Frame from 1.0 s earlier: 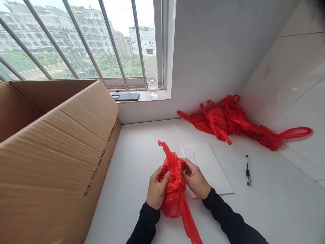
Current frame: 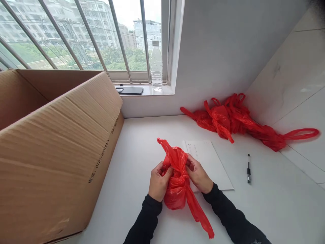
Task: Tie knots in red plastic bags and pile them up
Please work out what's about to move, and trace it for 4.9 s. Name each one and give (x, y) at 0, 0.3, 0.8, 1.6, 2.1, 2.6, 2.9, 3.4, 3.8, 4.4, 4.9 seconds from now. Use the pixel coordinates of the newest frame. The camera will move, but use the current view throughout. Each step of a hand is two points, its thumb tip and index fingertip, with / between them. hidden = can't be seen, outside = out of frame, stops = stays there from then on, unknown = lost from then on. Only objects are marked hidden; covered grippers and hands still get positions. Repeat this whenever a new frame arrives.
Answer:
knotted red plastic bag: (177, 180) (178, 175) (177, 173) (172, 165) (171, 165) (169, 166) (172, 170) (172, 167) (167, 165) (166, 162) (169, 162)
left hand: (175, 167)/(175, 162) (174, 168)/(176, 162) (171, 172)/(172, 161) (168, 164)/(166, 159) (169, 167)/(169, 161) (169, 165)/(166, 157) (174, 168)/(172, 160) (173, 168)/(168, 158) (165, 163)/(161, 157) (167, 165)/(160, 155) (171, 167)/(166, 157)
right hand: (181, 165)/(176, 156) (186, 160)/(181, 156) (181, 164)/(180, 155) (180, 165)/(178, 165) (180, 166)/(179, 166) (179, 168)/(176, 164) (180, 166)/(178, 168) (178, 167)/(177, 165) (176, 174)/(172, 169) (176, 173)/(173, 164) (177, 170)/(175, 166)

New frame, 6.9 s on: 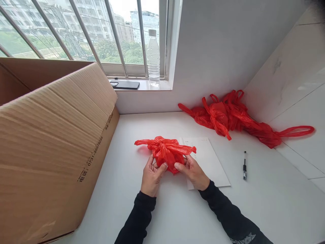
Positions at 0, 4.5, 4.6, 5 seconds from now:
knotted red plastic bag: (218, 114) (218, 114) (215, 105) (195, 109)
right hand: (177, 163)/(174, 153) (211, 115)/(214, 109) (213, 113)/(215, 110) (205, 106)/(201, 107)

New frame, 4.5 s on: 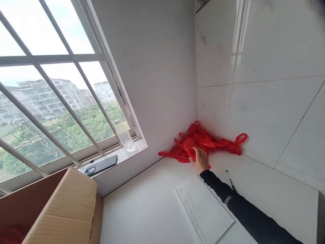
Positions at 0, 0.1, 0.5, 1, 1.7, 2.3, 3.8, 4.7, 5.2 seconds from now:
knotted red plastic bag: (190, 146) (191, 146) (177, 168) outside outside outside outside outside outside
right hand: (192, 157)/(191, 151) (193, 155)/(192, 150) (181, 165)/(180, 165) (183, 221)/(177, 215) (185, 238)/(179, 230) (185, 238)/(182, 235) (186, 231)/(184, 230) (185, 237)/(183, 243) (186, 226)/(179, 225)

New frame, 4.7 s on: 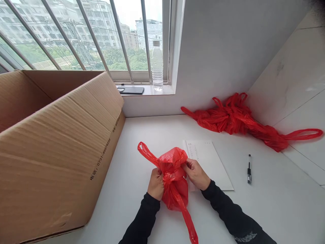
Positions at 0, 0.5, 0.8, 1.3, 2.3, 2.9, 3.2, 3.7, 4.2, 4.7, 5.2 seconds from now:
knotted red plastic bag: (174, 178) (175, 173) (168, 169) (169, 167) (172, 160) (170, 162) (171, 162) (169, 161) (169, 161) (167, 162) (173, 166)
left hand: (178, 173)/(174, 178) (171, 167)/(172, 164) (165, 163)/(167, 159) (164, 162)/(165, 159) (172, 167)/(167, 156) (167, 166)/(166, 155) (174, 170)/(168, 154) (170, 165)/(166, 155) (169, 165)/(165, 153) (168, 172)/(165, 156) (169, 164)/(166, 160)
right hand: (178, 164)/(174, 167) (183, 158)/(176, 156) (171, 175)/(172, 156) (177, 168)/(175, 153) (183, 160)/(180, 150) (181, 161)/(178, 152) (181, 160)/(178, 151) (178, 167)/(177, 151) (180, 163)/(178, 151) (188, 154)/(180, 149) (182, 161)/(180, 154)

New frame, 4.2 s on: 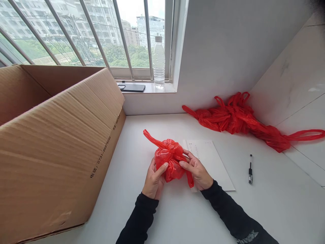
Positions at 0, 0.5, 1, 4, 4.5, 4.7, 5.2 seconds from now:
knotted red plastic bag: (212, 118) (212, 118) (212, 118) (212, 118) (212, 118) (212, 118) (192, 123)
left hand: (170, 163)/(165, 152) (168, 171)/(166, 154) (170, 163)/(166, 159) unknown
right hand: (181, 162)/(179, 150) (189, 153)/(181, 148) (183, 160)/(181, 153) unknown

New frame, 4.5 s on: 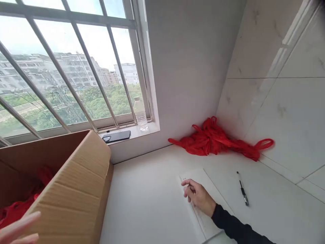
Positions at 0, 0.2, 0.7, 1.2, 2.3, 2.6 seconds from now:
knotted red plastic bag: (193, 144) (193, 144) (183, 161) (172, 220) (189, 226) (187, 225)
right hand: (185, 185)/(182, 185) (191, 157)/(190, 152) (189, 164)/(187, 163) (191, 192)/(187, 191) (192, 202)/(188, 198) (189, 210)/(186, 205)

